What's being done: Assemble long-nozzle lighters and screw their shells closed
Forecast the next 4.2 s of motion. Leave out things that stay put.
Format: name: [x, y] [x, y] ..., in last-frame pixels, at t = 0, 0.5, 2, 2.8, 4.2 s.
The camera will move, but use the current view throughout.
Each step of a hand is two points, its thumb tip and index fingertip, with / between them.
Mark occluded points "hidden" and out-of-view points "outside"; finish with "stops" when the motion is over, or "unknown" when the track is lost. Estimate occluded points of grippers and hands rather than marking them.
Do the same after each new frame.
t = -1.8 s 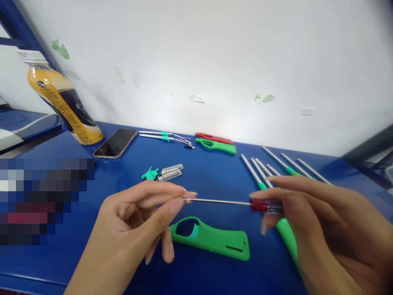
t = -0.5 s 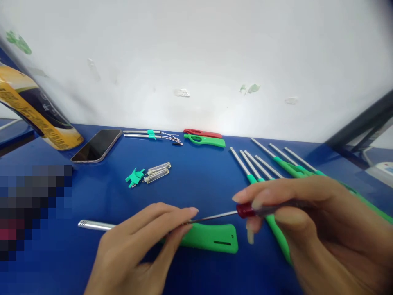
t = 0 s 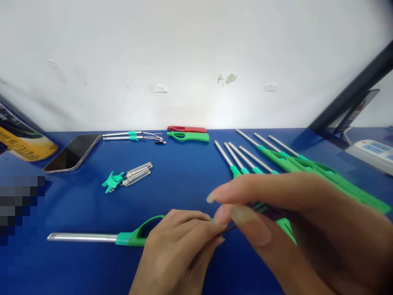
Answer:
red-handled screwdriver: hidden [244, 207] [233, 212] [227, 216] [201, 216]
green long-nozzle lighter: [144, 232] [144, 232] [150, 227] [136, 240] [133, 244]
left hand: [212, 230]/[228, 230] [197, 223]/[220, 221] [203, 232]/[227, 223] [192, 251]/[206, 239] [190, 247]/[201, 232]

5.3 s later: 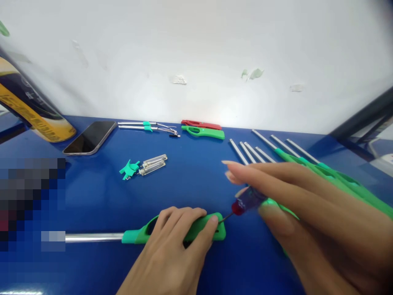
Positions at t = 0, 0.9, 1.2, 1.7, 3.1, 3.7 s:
red-handled screwdriver: [238, 208] [246, 215] [241, 213] [241, 213] [237, 218] [238, 215]
right hand: [264, 215]/[227, 178] [274, 208]/[240, 178] [253, 204]/[230, 185] [273, 211]/[240, 183] [265, 223]/[232, 196] [255, 222]/[235, 196]

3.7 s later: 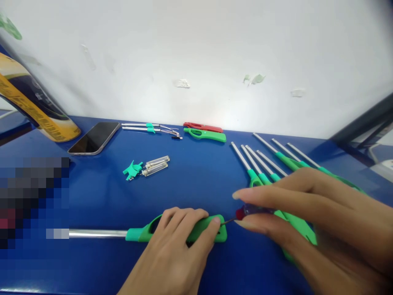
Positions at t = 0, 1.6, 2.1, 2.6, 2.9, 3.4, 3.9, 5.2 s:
red-handled screwdriver: [241, 215] hidden outside [392, 210] [286, 200] [228, 183] stops
green long-nozzle lighter: [152, 229] hidden [247, 218] [254, 204] [242, 188] stops
green lighter shell half (base): [206, 136] [206, 136] [206, 136] [206, 136] [206, 136] [211, 137] hidden [188, 222]
green lighter shell half (cover): [206, 134] [206, 134] [206, 134] [206, 134] [206, 134] [211, 134] hidden [146, 199]

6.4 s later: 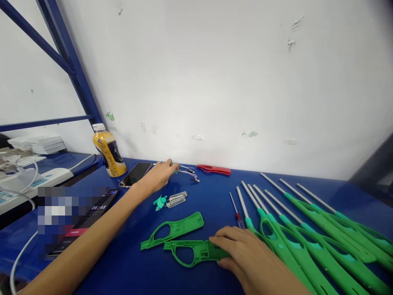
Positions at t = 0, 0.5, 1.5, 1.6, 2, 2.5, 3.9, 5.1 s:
green lighter shell half (base): [203, 251] [202, 238] [201, 242] [200, 243] [198, 240] [200, 244] [197, 246] [200, 248]
metal nozzle with teal collar and wires: [176, 171] [158, 235] [165, 241] [165, 241] [167, 241] [167, 242] [163, 243] [163, 243]
teal plastic trigger: [160, 204] [160, 204] [160, 204] [160, 204] [160, 204] [160, 204] [178, 232] hidden
left hand: [178, 177]/[178, 169] [157, 242]/[166, 223] [166, 239]/[168, 251] [166, 239]/[167, 252] [165, 237]/[168, 252] [159, 240]/[178, 241] [176, 233]/[179, 231] unknown
right hand: [229, 254]/[209, 246] [231, 245]/[212, 238] [229, 251]/[212, 241] [229, 252]/[212, 241] [224, 251]/[213, 238] [219, 257]/[212, 256] [215, 255]/[212, 263] [218, 261]/[211, 262]

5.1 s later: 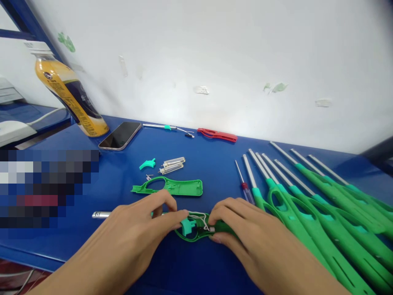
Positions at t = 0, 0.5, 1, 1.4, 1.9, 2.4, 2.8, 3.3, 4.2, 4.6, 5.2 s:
metal nozzle with teal collar and wires: [154, 215] [160, 214] [161, 215] [165, 216] [164, 215] [165, 214] [165, 213] [165, 215] [166, 210] stops
teal plastic trigger: hidden [189, 226] [191, 226] [198, 228] [196, 227] [197, 226] stops
right hand: [218, 230]/[211, 233] [219, 230]/[210, 232] [218, 229]/[212, 233] [219, 231]/[211, 235] [217, 222]/[212, 231] [215, 223]/[213, 238] [217, 226]/[213, 237] [216, 227]/[212, 235] [235, 221]/[209, 212] [230, 221]/[214, 226] [219, 208]/[213, 207]

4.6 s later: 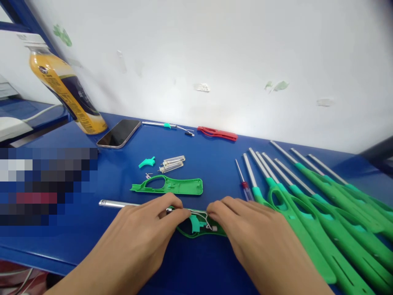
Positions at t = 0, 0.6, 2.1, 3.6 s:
metal nozzle with teal collar and wires: [166, 210] [167, 208] [164, 207] [151, 205]
left hand: [166, 212]/[192, 213] [172, 211]/[193, 214] [174, 211]/[189, 215] [186, 225]/[189, 233]
right hand: [230, 220]/[214, 224] [219, 207]/[213, 206] [220, 221]/[209, 225] [211, 224]/[211, 236]

